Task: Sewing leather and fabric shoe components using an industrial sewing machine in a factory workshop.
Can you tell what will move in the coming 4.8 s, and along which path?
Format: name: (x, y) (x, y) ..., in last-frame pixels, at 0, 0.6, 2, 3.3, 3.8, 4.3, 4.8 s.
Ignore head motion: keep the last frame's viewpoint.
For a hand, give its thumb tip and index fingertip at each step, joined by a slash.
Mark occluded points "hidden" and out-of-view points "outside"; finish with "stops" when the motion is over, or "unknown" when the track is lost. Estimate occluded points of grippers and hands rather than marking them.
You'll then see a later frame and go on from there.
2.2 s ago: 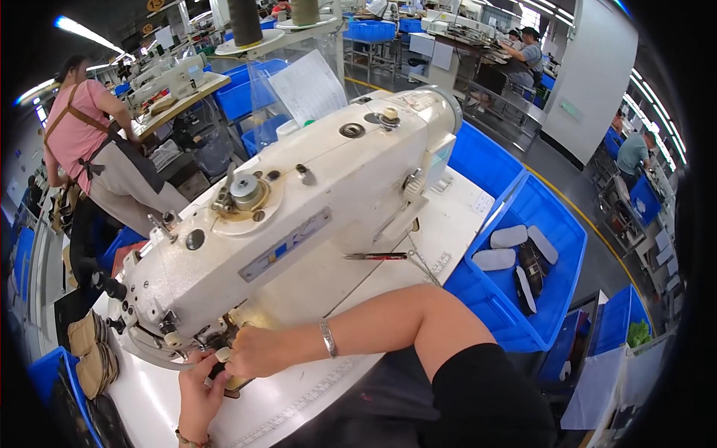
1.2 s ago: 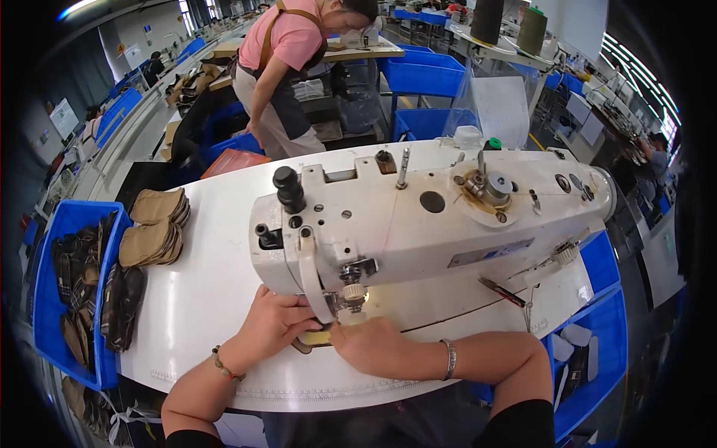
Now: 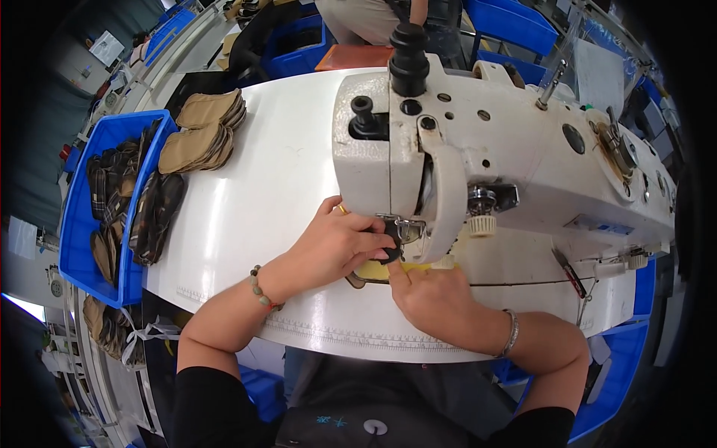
dark plaid shoe piece with tan lining: (391, 251) (389, 233) (369, 203) (342, 163) (311, 175) (342, 225) (347, 240)
left hand: (381, 258)/(387, 247) (388, 236)/(394, 220) (380, 238)/(385, 230) (387, 229)/(386, 216) (382, 228)/(390, 200) (339, 247)/(339, 217) (346, 222)/(348, 216)
right hand: (407, 285)/(398, 260) (408, 269)/(399, 244) (417, 255)/(409, 240) (407, 257)/(407, 251) (396, 262)/(403, 259) (380, 258)/(385, 255) (381, 259)/(381, 252)

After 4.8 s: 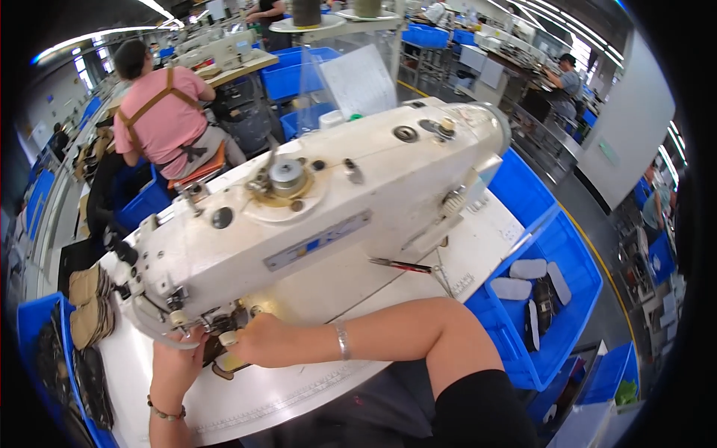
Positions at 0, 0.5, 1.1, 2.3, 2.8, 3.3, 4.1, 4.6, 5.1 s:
dark plaid shoe piece with tan lining: (211, 349) (180, 355) (207, 346) (178, 347) (179, 345) (181, 346) (187, 340) stops
left hand: (201, 337)/(200, 332) (208, 346)/(220, 339) (196, 339)/(205, 330) (218, 346)/(224, 330) (225, 345)/(225, 334) (231, 347)/(233, 335) (230, 350)/(234, 337) (230, 350)/(235, 335) (228, 346)/(233, 329)
right hand: (246, 350)/(242, 345) (252, 353)/(253, 352) (239, 356)/(228, 349) (250, 339)/(234, 338) (248, 340)/(234, 340) (242, 343)/(235, 338) (273, 350)/(255, 338) (272, 348)/(254, 337) (263, 341)/(249, 334)

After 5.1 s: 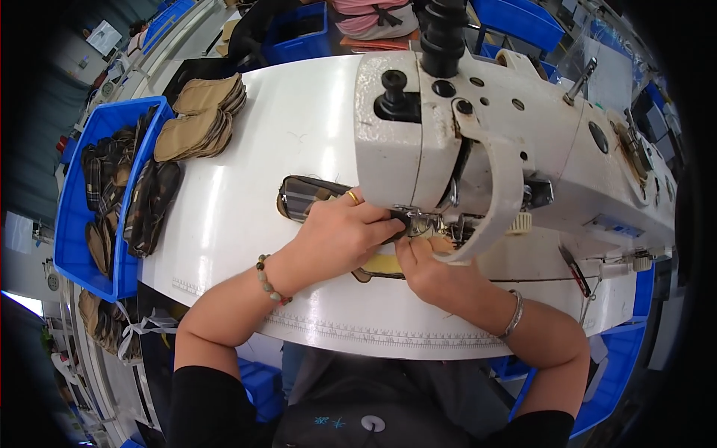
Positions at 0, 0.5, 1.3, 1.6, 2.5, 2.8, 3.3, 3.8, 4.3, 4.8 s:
dark plaid shoe piece with tan lining: (325, 200) (324, 202) (322, 206) (323, 205) (323, 206) (320, 207) (319, 205) (318, 204) (316, 207) (310, 228)
left hand: (374, 238)/(396, 225) (374, 241)/(395, 228) (379, 241)/(396, 227) (377, 241)/(392, 227) (381, 242)/(397, 228) (381, 238)/(397, 223) (371, 243)/(392, 235) (364, 245)/(389, 238) (371, 246)/(395, 236) (377, 241)/(396, 226)
right hand: (416, 255)/(407, 239) (417, 269)/(406, 249) (423, 266)/(409, 241) (422, 260)/(410, 239) (421, 267)/(409, 244) (423, 264)/(412, 239) (419, 269)/(404, 242) (419, 271)/(403, 244) (417, 267)/(403, 242) (417, 249)/(412, 244)

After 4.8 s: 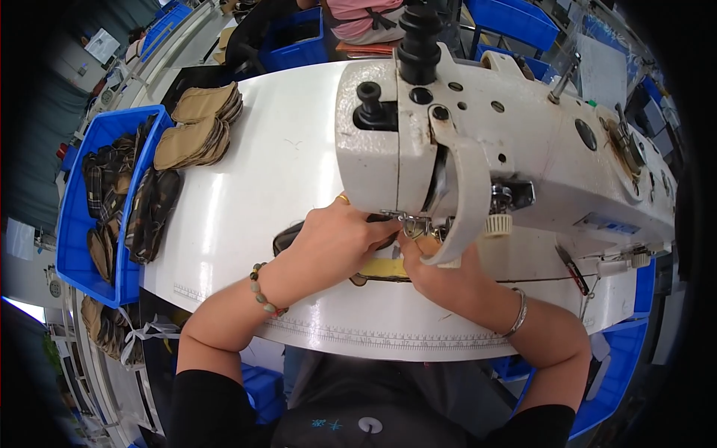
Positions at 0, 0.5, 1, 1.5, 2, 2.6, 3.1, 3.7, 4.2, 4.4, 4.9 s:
dark plaid shoe piece with tan lining: (308, 233) (340, 262) (349, 273) (346, 278) (353, 283) (362, 282) (371, 282) (367, 266) (370, 260) stops
left hand: (374, 244)/(393, 230) (359, 225)/(386, 219) (377, 247)/(390, 232) (375, 244)/(390, 228) (371, 250)/(389, 234) (373, 240)/(386, 226) (382, 242)/(387, 235) (369, 255)/(346, 257) (374, 266)/(389, 260) (372, 263)/(380, 257) (372, 276)/(378, 273)
right hand: (414, 252)/(409, 248) (407, 255)/(407, 249) (408, 267)/(400, 258) (401, 276)/(396, 265) (401, 280)/(395, 266) (388, 298)/(395, 269) (402, 290)/(406, 264) (401, 303)/(396, 276) (398, 316)/(402, 305) (402, 285)/(403, 276) (388, 291)/(382, 277)

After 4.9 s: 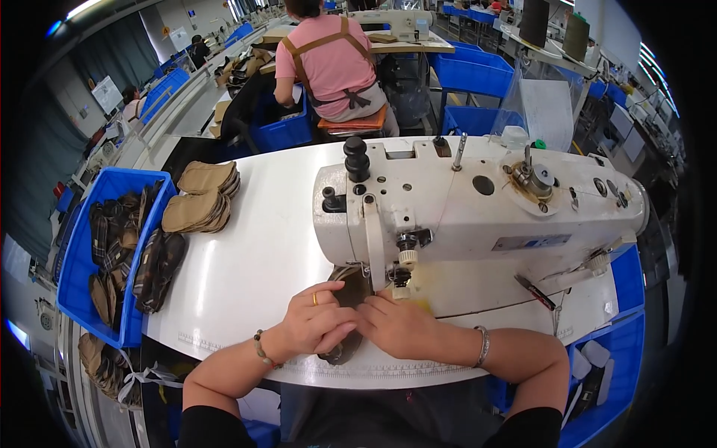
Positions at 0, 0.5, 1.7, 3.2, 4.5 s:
dark plaid shoe piece with tan lining: (348, 305) (353, 303) (353, 303) (356, 310) (345, 285)
left hand: (351, 319)/(355, 316) (352, 312)/(358, 309) (348, 320)/(359, 310) (354, 339)/(366, 329) (355, 326)/(361, 307)
right hand: (368, 334)/(361, 322) (368, 346)/(362, 340) (378, 331)/(392, 337) (384, 363)/(391, 360) (379, 333)/(383, 328)

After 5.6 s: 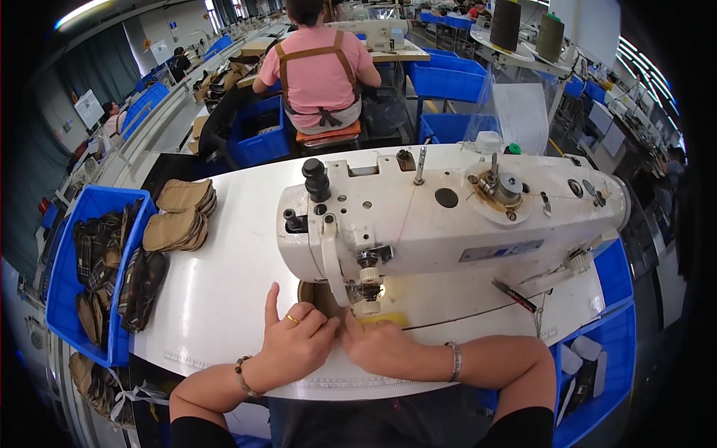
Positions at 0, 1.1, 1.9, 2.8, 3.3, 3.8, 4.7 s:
dark plaid shoe piece with tan lining: (320, 298) (328, 287) (321, 283) (294, 257) (299, 257) (299, 257) (295, 267)
left hand: (327, 335)/(335, 325) (344, 322)/(347, 312) (324, 320)/(342, 303) (329, 309)/(344, 293) stops
right hand: (353, 340)/(350, 325) (365, 342)/(356, 326) (364, 339)/(353, 321) (362, 327)/(352, 313) (365, 326)/(356, 311) (368, 322)/(357, 307) (370, 309)/(362, 296)

